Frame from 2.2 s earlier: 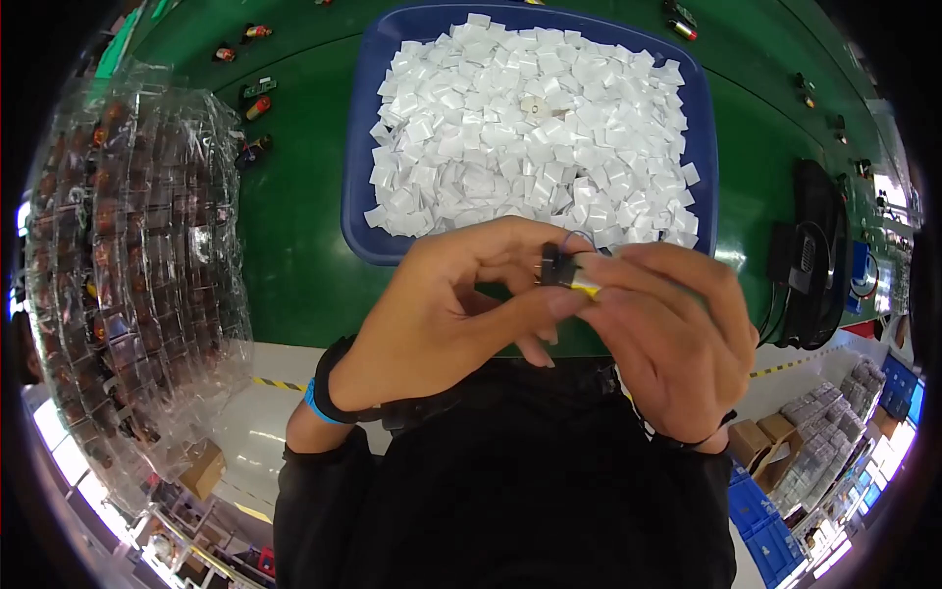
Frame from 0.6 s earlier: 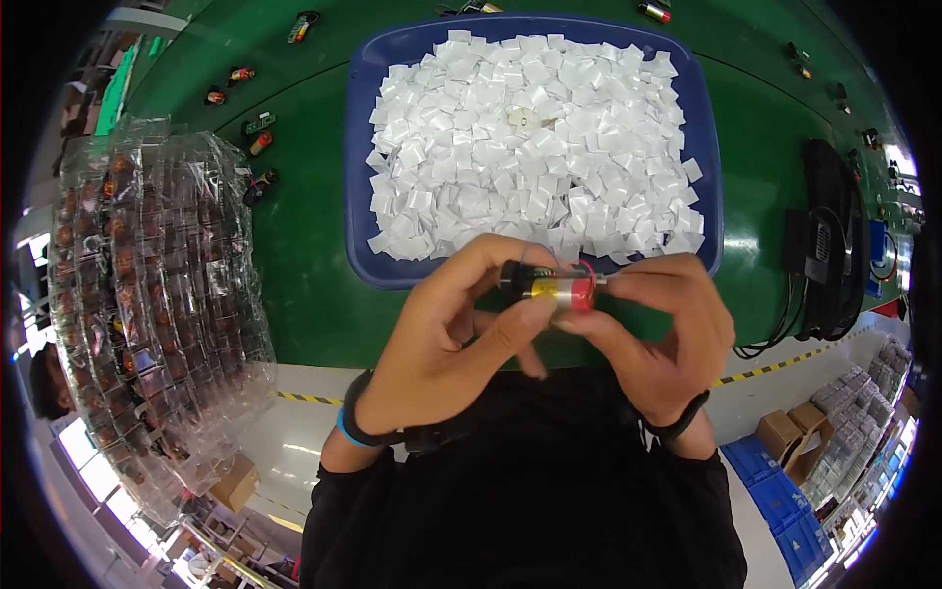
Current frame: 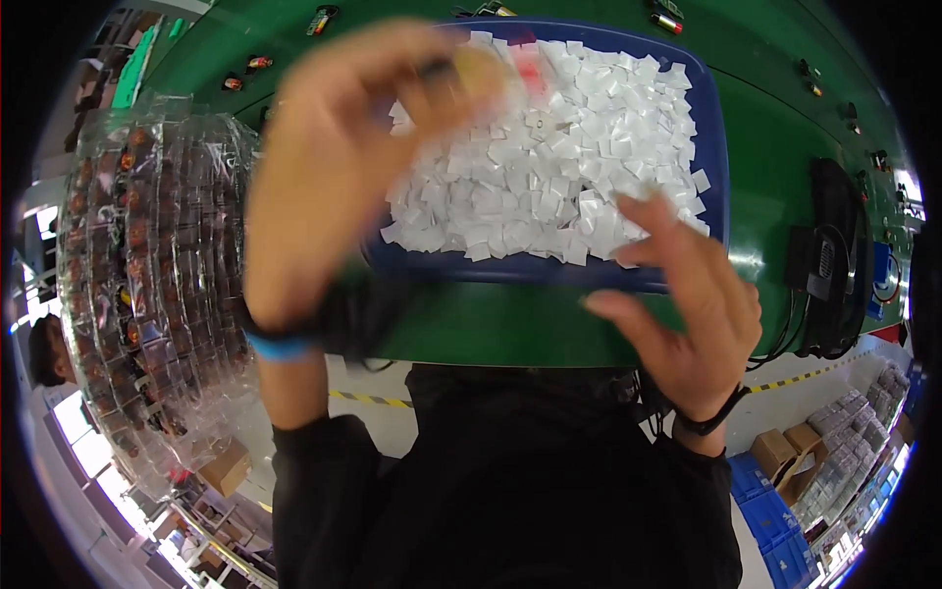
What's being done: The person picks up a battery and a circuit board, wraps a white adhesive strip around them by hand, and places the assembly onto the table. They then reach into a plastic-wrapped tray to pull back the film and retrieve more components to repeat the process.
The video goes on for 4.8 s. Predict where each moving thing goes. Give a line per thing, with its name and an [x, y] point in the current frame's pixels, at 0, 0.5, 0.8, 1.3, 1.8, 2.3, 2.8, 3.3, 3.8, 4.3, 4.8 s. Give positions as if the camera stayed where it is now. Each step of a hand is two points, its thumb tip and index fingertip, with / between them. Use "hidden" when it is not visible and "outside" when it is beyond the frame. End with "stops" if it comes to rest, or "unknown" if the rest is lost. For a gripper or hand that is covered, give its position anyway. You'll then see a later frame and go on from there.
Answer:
battery and circuit board assembly: [486, 71] [329, 67] [267, 77] stops
battery and circuit board assembly: [493, 9] [479, 5] [572, 90] [562, 323] [581, 293] [609, 288] [577, 273] [564, 269] [572, 292] [566, 326] [564, 309]
left hand: [488, 108]/[480, 97] [454, 2]/outside [523, 105]/[532, 98] [313, 113]/[315, 123] [354, 106]/[353, 89] [380, 87]/[381, 72] [562, 324]/[579, 279] [549, 295]/[551, 267] [546, 291]/[543, 276] [535, 340]/[550, 286] [553, 325]/[575, 278]
right hand: [590, 293]/[615, 233] [631, 296]/[643, 267] [628, 268]/[658, 222] [585, 347]/[604, 321] [598, 323]/[615, 302] [628, 322]/[643, 305] [604, 306]/[610, 306] [637, 291]/[648, 256] [575, 321]/[580, 272] [581, 353]/[588, 322] [589, 346]/[599, 334]

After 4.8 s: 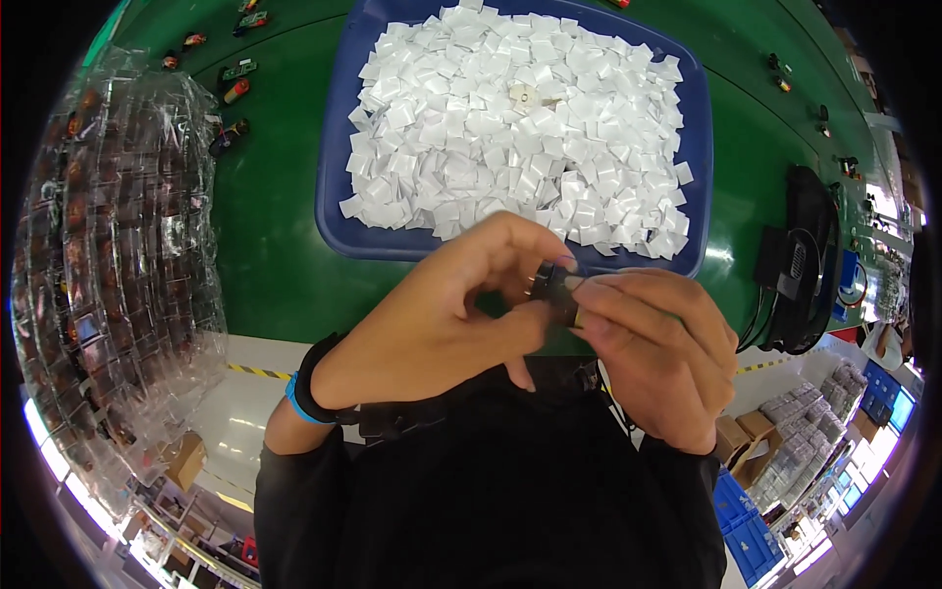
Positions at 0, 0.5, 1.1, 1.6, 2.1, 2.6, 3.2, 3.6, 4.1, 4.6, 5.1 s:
battery and circuit board assembly: [559, 292] [560, 287] [530, 281] [539, 288] [505, 54] outside outside stops
battery and circuit board assembly: hidden hidden hidden hidden hidden outside [589, 196] [577, 232] [568, 211] [584, 262] [585, 275]
left hand: [539, 308]/[562, 260] [542, 320]/[553, 266] [515, 314]/[514, 249] [513, 317]/[523, 264] [502, 91]/[495, 80] outside [559, 220]/[559, 210] [580, 272]/[574, 243] [563, 235]/[553, 200] [540, 258]/[540, 244] [552, 284]/[568, 252]
right hand: [577, 332]/[595, 320] [559, 302]/[601, 283] [537, 308]/[553, 273] [546, 304]/[540, 276] [569, 313]/[547, 278] [565, 338]/[554, 309] [610, 235]/[628, 194] [594, 285]/[614, 271] [664, 205]/[691, 172] [587, 287]/[608, 244] [595, 291]/[621, 289]

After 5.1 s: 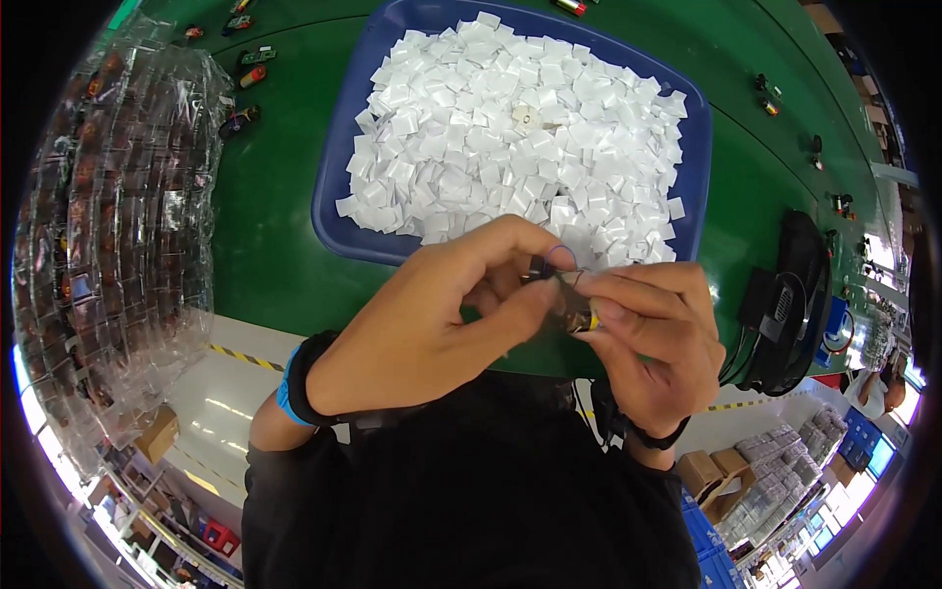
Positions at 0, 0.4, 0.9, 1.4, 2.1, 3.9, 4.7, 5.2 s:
battery and circuit board assembly: [565, 299] [552, 294] [555, 281] [563, 297] [548, 255] hidden outside outside
battery and circuit board assembly: [573, 6] [573, 6] [573, 6] [573, 6] [573, 6] [613, 15] [523, 252] [537, 285]
left hand: [530, 305]/[550, 276] [560, 330]/[562, 283] [540, 302]/[543, 238] [534, 326]/[548, 259] [547, 289]/[547, 226] outside [503, 286]/[512, 266] [511, 282]/[511, 273]
right hand: [571, 316]/[596, 316] [571, 316]/[596, 314] [542, 320]/[585, 283] [558, 316]/[586, 285] [564, 323]/[605, 278] [677, 232]/[697, 197] [567, 307]/[571, 298] [621, 225]/[638, 170]

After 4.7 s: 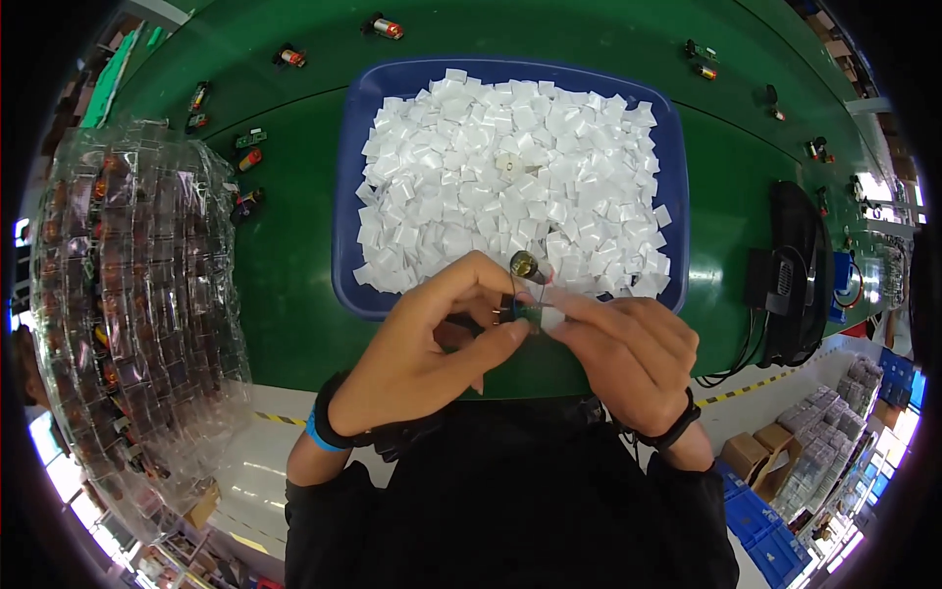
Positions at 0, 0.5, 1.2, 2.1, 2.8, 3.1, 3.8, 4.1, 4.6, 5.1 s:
battery and circuit board assembly: [527, 292] [544, 320] [551, 339] [544, 334] [555, 341] [543, 344] [548, 350] [537, 361] [552, 371] [531, 370]
left hand: [514, 324]/[520, 305] [521, 320]/[519, 312] [526, 374]/[534, 314] [542, 356]/[550, 313] [534, 360]/[536, 303] [519, 366]/[516, 312] [511, 368]/[513, 318] [518, 382]/[522, 340] [524, 393]/[538, 361] [532, 386]/[532, 359]
right hand: [574, 332]/[575, 324] [608, 250]/[614, 199] [564, 342]/[574, 310] [571, 351]/[592, 354] [539, 372]/[572, 330] [532, 364]/[558, 331] [531, 370]/[547, 351] [530, 369]/[556, 332] [530, 409]/[559, 366] [549, 399]/[567, 356]

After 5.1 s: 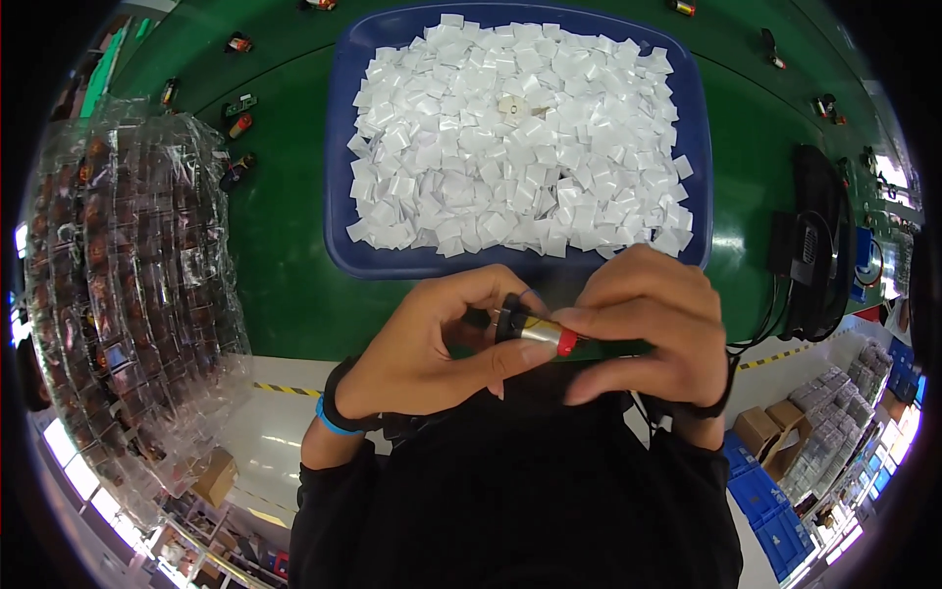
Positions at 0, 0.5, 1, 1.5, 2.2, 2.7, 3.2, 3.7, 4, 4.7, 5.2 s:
battery and circuit board assembly: [536, 328] [548, 328] [378, 87] outside stops
battery and circuit board assembly: [238, 116] [238, 116] [252, 105] [266, 93] [550, 246] [543, 258] [545, 278] [562, 283] [547, 306] [559, 280] [560, 270]
left hand: [541, 349]/[542, 318] [557, 342]/[552, 305] [324, 8]/[307, 2] [254, 92]/[248, 59] [532, 285]/[540, 261] [541, 296]/[542, 263] [535, 273]/[529, 257] [536, 307]/[542, 264] [517, 315]/[531, 261] [530, 301]/[561, 257] [546, 301]/[556, 250]
right hand: [561, 364]/[581, 315] [573, 314]/[574, 289] [628, 288]/[642, 244] [563, 313]/[560, 287] [591, 275]/[598, 256] [578, 300]/[586, 290] [633, 194]/[636, 153] [574, 313]/[583, 261] [563, 342]/[569, 308] [592, 293]/[604, 289] [593, 289]/[621, 280]

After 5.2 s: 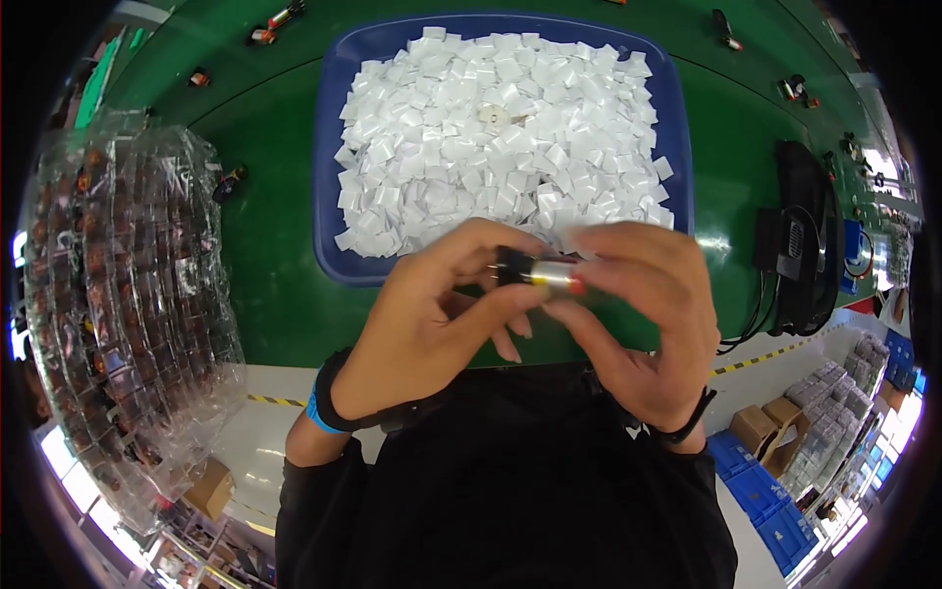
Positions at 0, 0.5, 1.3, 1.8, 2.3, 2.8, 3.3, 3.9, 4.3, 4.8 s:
battery and circuit board assembly: [537, 272] [527, 286] [499, 201] hidden hidden hidden [268, 48] stops
battery and circuit board assembly: [230, 183] [230, 183] [230, 183] [228, 189] [226, 195] [357, 269] [504, 274] [500, 303] [523, 312] [511, 316]
left hand: [527, 304]/[536, 254] [525, 313]/[527, 246] [516, 205]/[512, 178] [240, 85]/[232, 66] [241, 202]/[227, 171] [334, 262]/[364, 227] [482, 312]/[484, 245] [431, 277]/[493, 290] [482, 336]/[489, 279] [489, 318]/[470, 305]
right hand: [572, 290]/[597, 280] [546, 312]/[562, 282] [577, 303]/[560, 268] [571, 344]/[562, 294] [535, 366]/[527, 315] [499, 356]/[508, 288] [493, 342]/[509, 301] [513, 335]/[525, 316] [553, 327]/[580, 318] [522, 357]/[579, 321]

